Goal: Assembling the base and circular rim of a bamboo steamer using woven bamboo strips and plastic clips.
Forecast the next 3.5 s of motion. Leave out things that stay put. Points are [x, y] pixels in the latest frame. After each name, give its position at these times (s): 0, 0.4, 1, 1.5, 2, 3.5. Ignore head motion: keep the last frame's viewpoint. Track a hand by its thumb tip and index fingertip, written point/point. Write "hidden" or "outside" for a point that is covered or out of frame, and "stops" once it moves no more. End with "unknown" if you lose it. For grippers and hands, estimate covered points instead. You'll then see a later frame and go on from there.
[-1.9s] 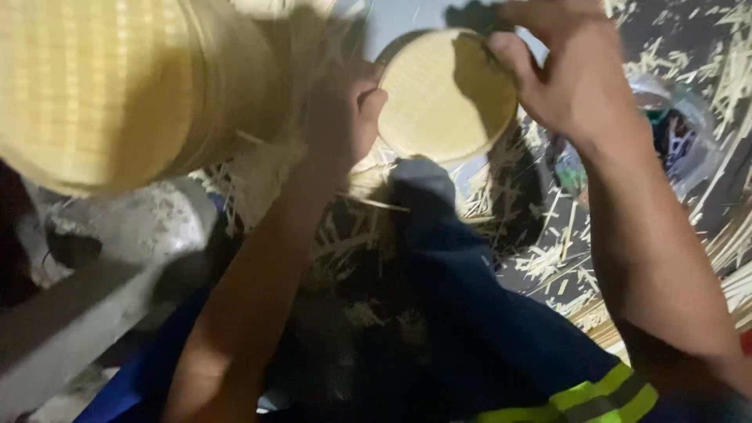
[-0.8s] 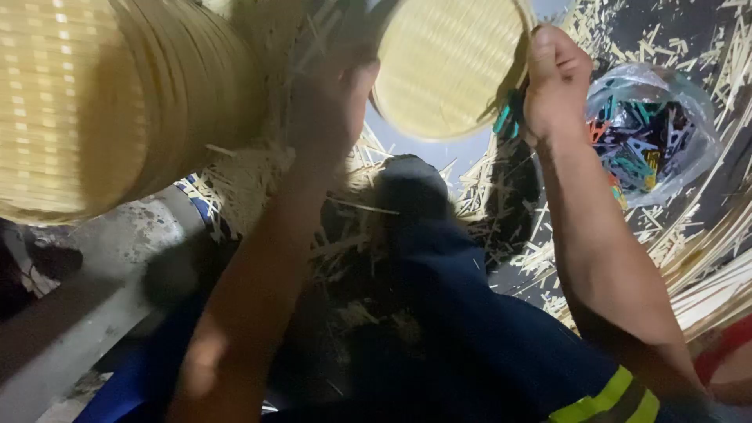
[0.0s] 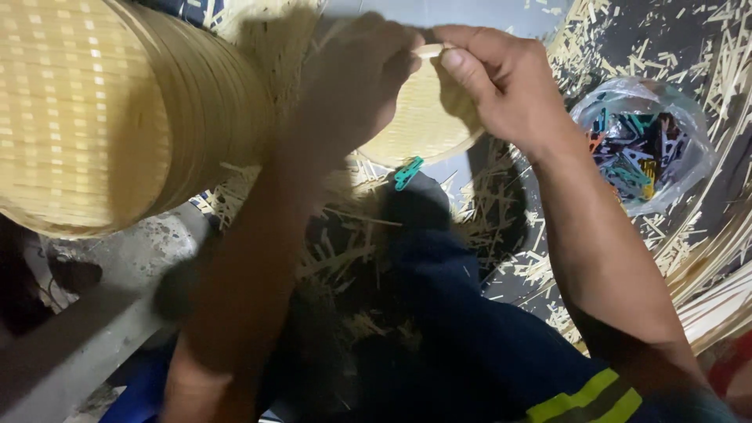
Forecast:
round woven bamboo tray with rim: [421, 103] [428, 104] [424, 123] [441, 123] [448, 128] [545, 130]
green plastic clip: [408, 173] [406, 170] hidden hidden hidden [612, 108]
left hand: [414, 58]/[414, 42] [418, 61]/[416, 43] [423, 91]/[423, 76] [407, 94]/[412, 83] [408, 102]/[411, 96] [396, 170]/[384, 117]
right hand: [453, 59]/[441, 33] [462, 60]/[457, 44] [444, 87]/[424, 81] [479, 90]/[461, 82] [491, 100]/[475, 82] [620, 121]/[606, 108]

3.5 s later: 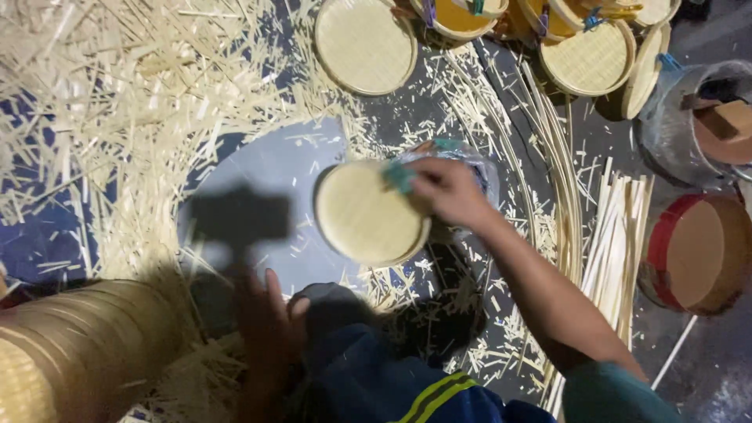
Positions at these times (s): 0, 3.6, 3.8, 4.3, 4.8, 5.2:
round woven bamboo base: [18, 385] [213, 335] [276, 246] [280, 243] [278, 243] [286, 232]
thin bamboo rim strip: hidden [409, 78] [376, 101] [264, 186] [279, 196] [333, 205]
left hand: [298, 298]/[264, 268] [48, 334]/[52, 312] [188, 239]/[190, 232] [215, 236]/[213, 232] [224, 226]/[216, 223] [227, 224]/[222, 218]
right hand: [408, 182]/[397, 178] [455, 122]/[451, 125] [450, 120]/[443, 116] [334, 157]/[330, 162] [313, 196]/[309, 191] [323, 194]/[325, 178]

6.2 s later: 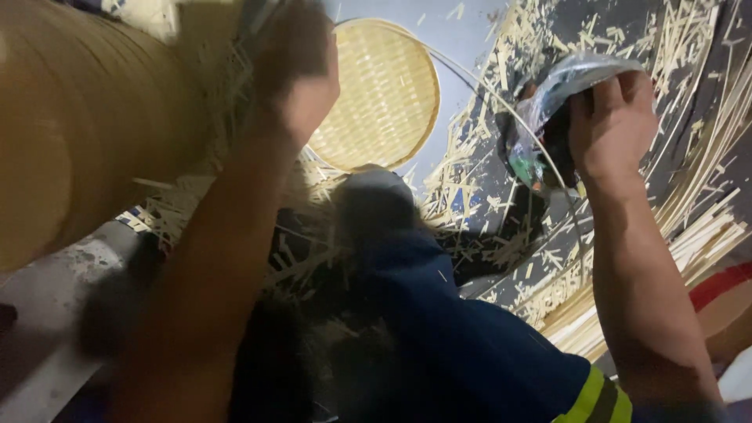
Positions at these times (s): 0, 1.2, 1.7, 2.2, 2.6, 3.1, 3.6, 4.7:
round woven bamboo base: [368, 96] [354, 95] [366, 86] [354, 86] [352, 88] [369, 95] [361, 92] [353, 94]
thin bamboo rim strip: [496, 94] [364, 21] [377, 3] [391, 17] [411, 43] [348, 20] [346, 15] [333, 21]
orange plastic clip: hidden [332, 21] [311, 27] hidden hidden hidden hidden [309, 152]
left hand: [327, 39]/[324, 27] [308, 34]/[300, 4] [298, 66]/[279, 51] [319, 20]/[307, 17] [321, 26]/[308, 13] [320, 57]/[301, 54] [297, 33]/[311, 7] [315, 55]/[309, 35]
right hand: [580, 103]/[589, 78] [353, 37]/[343, 18] unknown

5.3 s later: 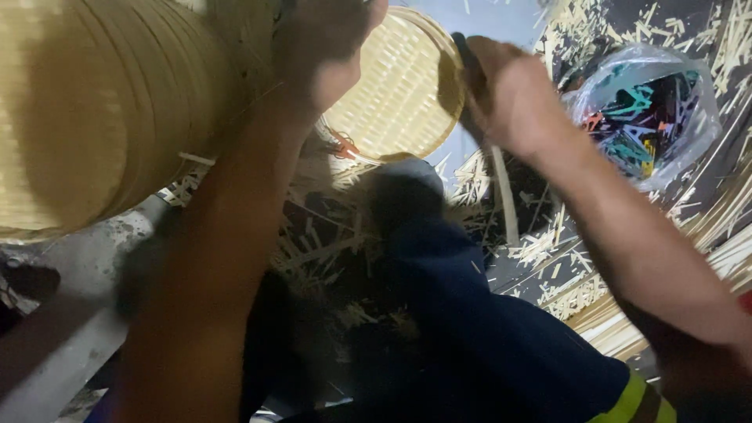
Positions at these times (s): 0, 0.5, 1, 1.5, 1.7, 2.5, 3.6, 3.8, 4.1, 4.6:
round woven bamboo base: [392, 85] [426, 80] [418, 90] [415, 83] [417, 82] [414, 86] [408, 85] stops
thin bamboo rim strip: [444, 38] [391, 3] [378, 161] [451, 12] [428, 3] [447, 14] [414, 9] [458, 127] [424, 15] [415, 14]
orange plastic clip: [342, 146] [447, 155] [452, 158] [452, 153] [479, 131] [486, 109] [441, 12] [431, 17] hidden hidden
left hand: [349, 23]/outside [367, 80]/[347, 59] [368, 30]/[380, 10] [362, 38]/[381, 8] [369, 44]/[371, 22] [404, 14]/outside [372, 33]/[380, 26] [376, 38]/[382, 30] [369, 53]/[371, 44] [369, 68]/[365, 55]
right hand: [469, 75]/[470, 72] outside [412, 20]/outside [486, 65]/[490, 53] [474, 25]/[479, 29] [479, 35]/[480, 33] [428, 38]/[446, 34] [438, 38]/[451, 5] [467, 50]/[485, 29] [450, 44]/[445, 26]

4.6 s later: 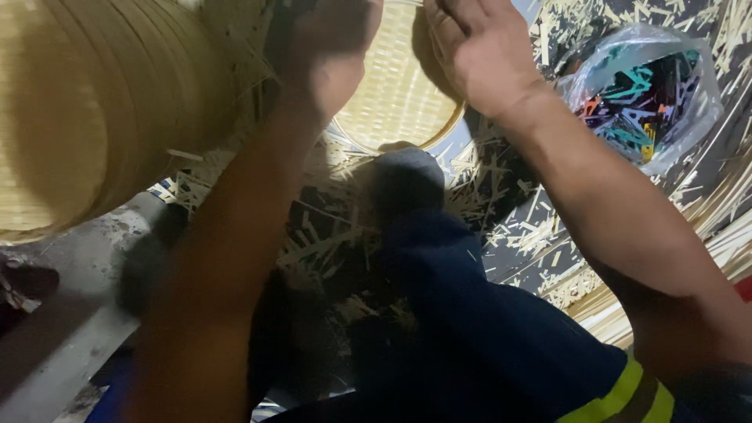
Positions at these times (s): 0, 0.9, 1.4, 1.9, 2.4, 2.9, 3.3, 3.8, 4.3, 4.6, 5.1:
round woven bamboo base: [396, 76] [392, 79] [397, 81] [406, 78] [416, 87] [419, 84] [399, 74] [417, 77] [372, 74] [389, 75] [384, 59]
thin bamboo rim strip: [405, 2] [399, 4] [397, 8] [370, 6] [387, 17] [394, 14] outside [378, 19] outside outside outside
orange plastic clip: hidden hidden hidden hidden [471, 44] [483, 52] [486, 83] [494, 100] [392, 155] [396, 158] [329, 132]
left hand: [361, 59]/[357, 46] [390, 7]/[370, 6] [393, 4]/outside [339, 36]/[341, 20] [352, 45]/[352, 33] [346, 56]/[365, 44] [335, 42]/[336, 28] [368, 36]/[375, 23] [308, 14]/[308, 13] [365, 3]/[362, 9] [324, 8]/[335, 8]
right hand: [442, 32]/[436, 14] [426, 18]/[428, 8] [427, 21]/[428, 5] [400, 11]/[407, 4] [432, 18]/[426, 21] [442, 11]/[445, 18] [454, 18]/[453, 37] [391, 7]/[414, 36] [435, 4]/[434, 41] outside/[433, 34] [470, 5]/[450, 7]

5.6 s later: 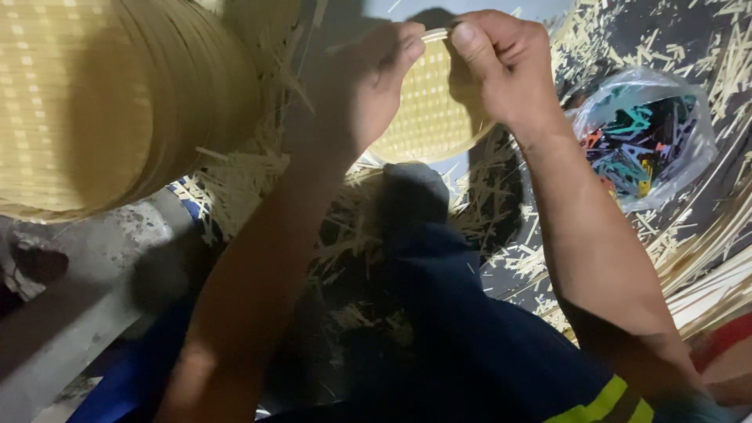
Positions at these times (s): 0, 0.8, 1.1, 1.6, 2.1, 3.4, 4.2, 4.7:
round woven bamboo base: [429, 98] [447, 109] [444, 108] [462, 120] [471, 137] [416, 101] [431, 114] [521, 42]
thin bamboo rim strip: [435, 33] [438, 57] [439, 54] [469, 87] [475, 112] [452, 39] [460, 49] outside
orange plastic clip: [366, 138] [383, 133] [384, 129] [448, 124] [464, 139] [422, 33] [432, 35] outside
left hand: [420, 43]/[415, 29] [395, 88]/[399, 69] [388, 86]/[390, 63] [427, 116]/[436, 68] [428, 125]/[451, 96] [385, 134]/[370, 33] [394, 141]/[376, 52] [388, 148]/[386, 85]
right hand: [458, 35]/[448, 41] [476, 54]/[464, 45] [481, 52]/[469, 44] [521, 87]/[510, 66] [479, 126]/[471, 111] [471, 122]/[480, 44] [470, 122]/[483, 41] [590, 84]/[580, 91]

